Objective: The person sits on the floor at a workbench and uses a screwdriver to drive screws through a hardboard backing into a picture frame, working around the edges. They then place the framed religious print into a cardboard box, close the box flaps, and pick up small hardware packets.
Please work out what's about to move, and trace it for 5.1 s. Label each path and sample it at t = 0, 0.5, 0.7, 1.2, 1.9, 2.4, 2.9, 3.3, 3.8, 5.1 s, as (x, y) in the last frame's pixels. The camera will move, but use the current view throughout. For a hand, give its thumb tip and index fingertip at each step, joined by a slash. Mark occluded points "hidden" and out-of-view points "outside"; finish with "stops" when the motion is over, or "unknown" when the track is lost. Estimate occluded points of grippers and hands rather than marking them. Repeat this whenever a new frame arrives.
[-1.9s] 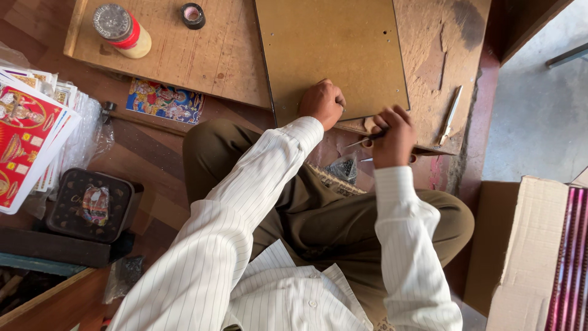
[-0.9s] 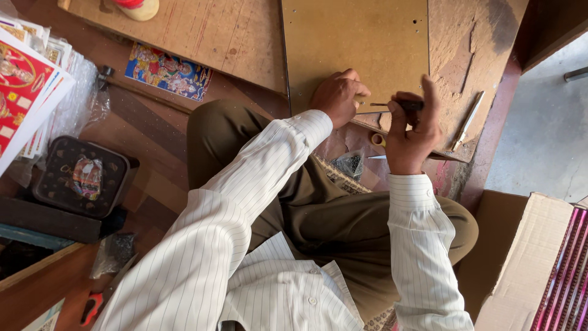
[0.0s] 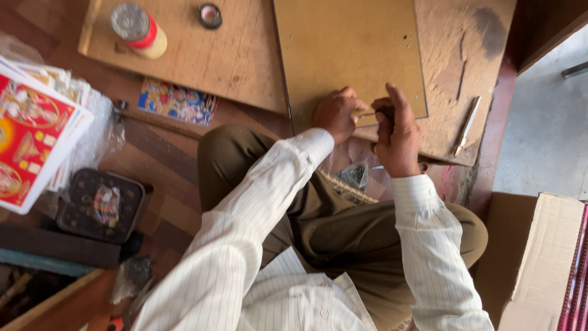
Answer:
left hand: (356, 116)/(364, 111) (358, 114)/(361, 110) (360, 113)/(359, 109) (359, 112)/(357, 106) (365, 115)/(363, 109) (364, 116)/(363, 111) (363, 115)/(363, 110) (357, 113)/(359, 114) (355, 111)/(360, 114) (368, 115)/(361, 113)
right hand: (387, 115)/(389, 87) (374, 112)/(383, 85) (372, 107)/(380, 77) (372, 108)/(380, 73) (376, 108)/(381, 77) (376, 109)/(376, 85) (376, 109)/(386, 103) (372, 105)/(386, 103) (372, 108)/(384, 102) (380, 106)/(381, 85)

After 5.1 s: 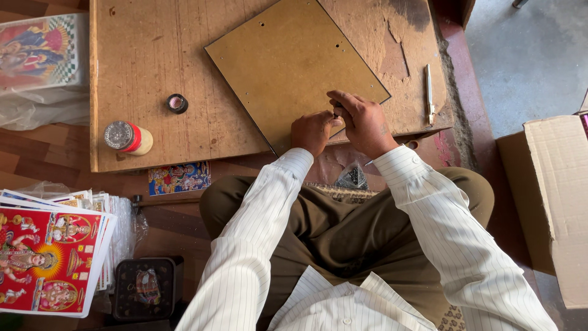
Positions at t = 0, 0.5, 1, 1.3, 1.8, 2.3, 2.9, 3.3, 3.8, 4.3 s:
black-handled screwdriver: (335, 111) (336, 105) (336, 110) (343, 112) (341, 115) (345, 115) (354, 124) (369, 125) (386, 109) (377, 109)
magenta picture frame with religious print and hardboard backing: (296, 72) (296, 72) (296, 72) (296, 72) (296, 72) (296, 72) (296, 72) (296, 81) (294, 90) (292, 88)
left hand: (340, 120)/(334, 121) (334, 117)/(337, 116) (339, 120)/(333, 120) (339, 121)/(336, 118) (338, 122)/(335, 120) (336, 122)/(337, 120) (289, 124)/(274, 114) (319, 157)/(303, 154) (336, 157)/(326, 153) (354, 117)/(358, 107)
right hand: (340, 110)/(331, 93) (337, 111)/(340, 95) (340, 108)/(333, 95) (344, 112)/(344, 103) (344, 115)/(337, 102) (342, 115)/(347, 108) (354, 141)/(360, 128) (364, 138)/(372, 128) (381, 109)/(385, 109) (376, 115)/(375, 109)

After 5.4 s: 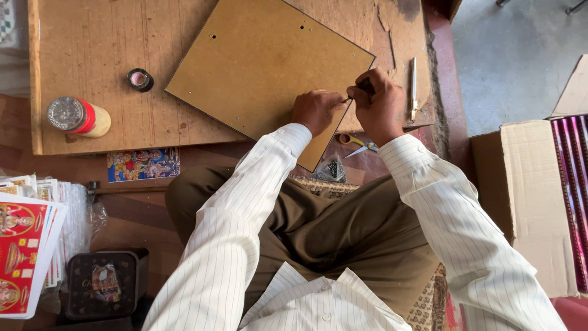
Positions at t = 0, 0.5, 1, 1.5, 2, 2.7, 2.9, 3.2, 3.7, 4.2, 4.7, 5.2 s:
right hand: (353, 88)/(360, 84) (346, 86)/(358, 76) (353, 86)/(355, 67) (359, 90)/(355, 70) (362, 93)/(357, 75) (362, 100)/(361, 86) (363, 98)/(361, 86) (363, 99)/(365, 92) (358, 91)/(357, 78) (363, 89)/(361, 78) (356, 88)/(362, 81) (356, 93)/(353, 81)

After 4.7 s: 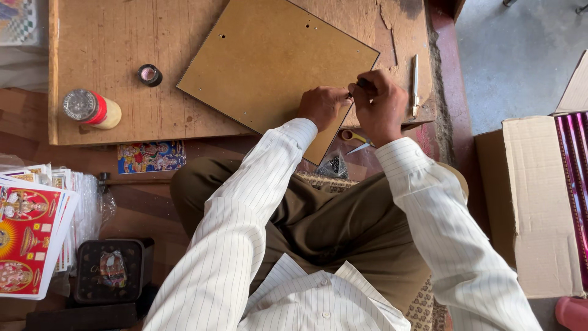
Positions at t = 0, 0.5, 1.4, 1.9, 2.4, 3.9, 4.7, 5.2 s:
black-handled screwdriver: (355, 91) (351, 92) (356, 92) (355, 92) (353, 91) (358, 91) (359, 102) (359, 88)
right hand: (356, 84)/(361, 76) (355, 88)/(352, 76) (364, 89)/(360, 80) (358, 85)/(363, 80) (355, 87)/(362, 85) (364, 86)/(359, 68) (357, 93)/(365, 94) (365, 83)/(366, 67)

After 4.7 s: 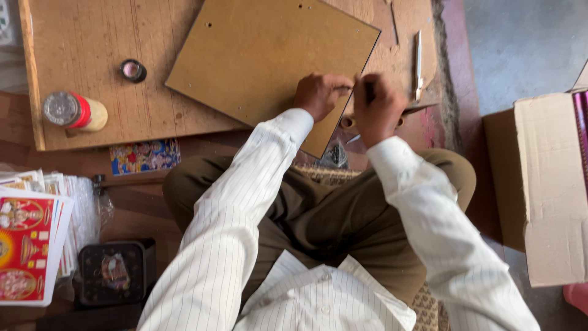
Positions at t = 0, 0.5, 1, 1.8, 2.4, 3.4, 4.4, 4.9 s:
black-handled screwdriver: (357, 87) (357, 72) (359, 73) (358, 77) (360, 76) (401, 79) (369, 71) (369, 71)
left hand: (349, 90)/(350, 85) (340, 82)/(345, 74) (345, 84)/(345, 79) (348, 88)/(346, 84) (350, 82)/(345, 83) (332, 98)/(346, 83) (200, 52)/(178, 38) outside
right hand: (355, 77)/(364, 77) (363, 66)/(364, 48) (358, 67)/(361, 52) (356, 70)/(361, 64) (358, 66)/(368, 65) (432, 63)/(428, 70) (367, 70)/(388, 59) (326, 119)/(332, 114)

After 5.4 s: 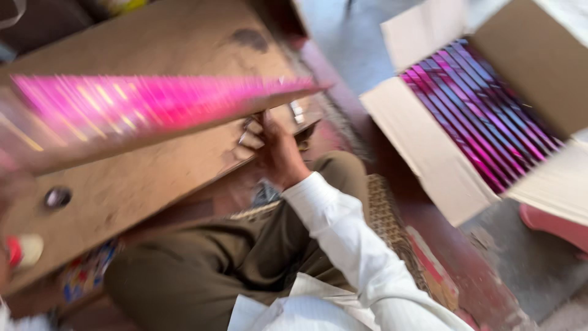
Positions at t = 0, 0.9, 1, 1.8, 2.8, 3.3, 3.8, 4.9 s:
magenta picture frame with religious print and hardboard backing: (147, 115) outside outside (447, 37) (338, 31) (392, 57) (535, 34) (586, 55)
left hand: (87, 184)/(55, 174) (351, 195)/(358, 184) (360, 201)/(365, 191) (380, 24)/outside outside outside (402, 123)/(399, 122) (367, 184)/(366, 180)
right hand: (271, 111)/(249, 111) outside outside (499, 107)/(482, 96) (453, 53)/(467, 35) (417, 40)/outside outside outside

